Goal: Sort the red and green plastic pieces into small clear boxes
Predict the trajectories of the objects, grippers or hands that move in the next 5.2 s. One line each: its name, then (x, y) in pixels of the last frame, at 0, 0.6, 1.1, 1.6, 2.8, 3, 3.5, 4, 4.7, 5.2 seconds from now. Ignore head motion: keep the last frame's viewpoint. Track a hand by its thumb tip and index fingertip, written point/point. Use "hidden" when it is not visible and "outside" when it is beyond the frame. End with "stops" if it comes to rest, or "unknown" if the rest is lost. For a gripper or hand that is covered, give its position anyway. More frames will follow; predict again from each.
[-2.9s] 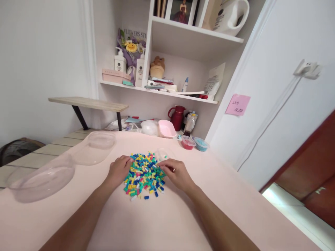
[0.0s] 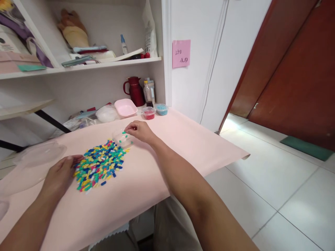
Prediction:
right hand: (127, 132)/(126, 133) (128, 133)/(127, 134) (130, 129)/(129, 130) (130, 128)/(128, 126) unknown

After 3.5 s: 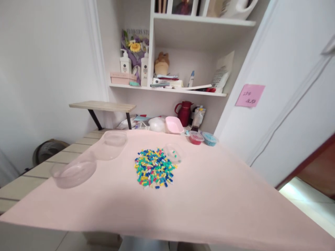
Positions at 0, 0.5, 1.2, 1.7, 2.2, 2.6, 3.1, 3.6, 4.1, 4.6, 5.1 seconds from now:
green plastic piece: hidden hidden hidden (155, 165) (180, 143) hidden hidden hidden hidden hidden hidden
right hand: outside (169, 143)/(165, 144) (156, 177)/(150, 176) (159, 164)/(155, 166) (183, 144)/(179, 145) (181, 145)/(176, 145) (184, 155)/(177, 151) (187, 155)/(177, 147) (177, 158)/(175, 153) (177, 154)/(175, 147) (179, 165)/(173, 164)

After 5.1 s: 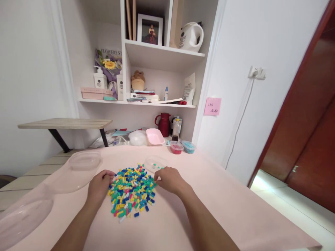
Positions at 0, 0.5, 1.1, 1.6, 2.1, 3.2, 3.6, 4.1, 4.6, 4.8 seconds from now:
green plastic piece: hidden hidden hidden hidden hidden hidden hidden (153, 169) (164, 160) (164, 161)
right hand: (160, 182)/(155, 183) (159, 185)/(156, 185) (166, 157)/(165, 158) (155, 172)/(153, 175) (159, 185)/(149, 186) (158, 188)/(152, 186) (155, 190)/(151, 186) (158, 171)/(154, 169) (167, 162)/(164, 160) (166, 161)/(163, 160)

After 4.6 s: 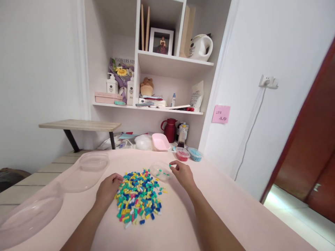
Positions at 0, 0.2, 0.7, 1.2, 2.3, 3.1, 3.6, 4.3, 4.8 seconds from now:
right hand: (173, 168)/(170, 166) (172, 168)/(170, 166) (169, 164)/(166, 164) (158, 187)/(156, 190) (160, 194)/(154, 197) (170, 165)/(168, 162) (160, 217)/(159, 226) (146, 244)/(124, 250) (154, 180)/(148, 180)

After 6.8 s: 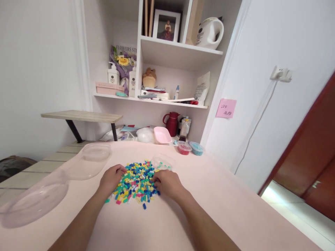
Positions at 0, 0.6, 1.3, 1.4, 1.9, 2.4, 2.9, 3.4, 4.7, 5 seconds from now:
green plastic piece: hidden hidden hidden hidden hidden hidden (149, 177) (167, 154) hidden hidden
right hand: (158, 185)/(153, 184) (160, 179)/(158, 183) (172, 157)/(169, 156) (170, 158)/(167, 158) (150, 182)/(143, 179) (152, 182)/(146, 180) (152, 180)/(149, 180) (169, 157)/(166, 156) (154, 193)/(147, 190) (148, 198)/(144, 197)

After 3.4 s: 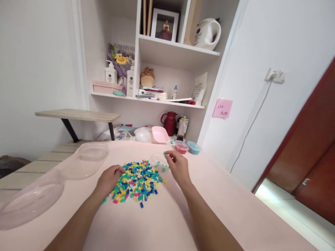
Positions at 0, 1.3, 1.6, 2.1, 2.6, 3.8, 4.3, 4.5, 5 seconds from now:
left hand: (119, 173)/(125, 174) (119, 173)/(125, 174) (119, 173)/(125, 174) (120, 173)/(125, 174) (118, 169)/(123, 167) (127, 214)/(131, 191) stops
right hand: (166, 156)/(164, 155) (151, 192)/(144, 189) (146, 197)/(141, 196) (145, 196)/(141, 198) (171, 154)/(169, 154) (144, 183)/(139, 181) (152, 190)/(148, 188) (151, 191)/(146, 188) (152, 181)/(150, 182)

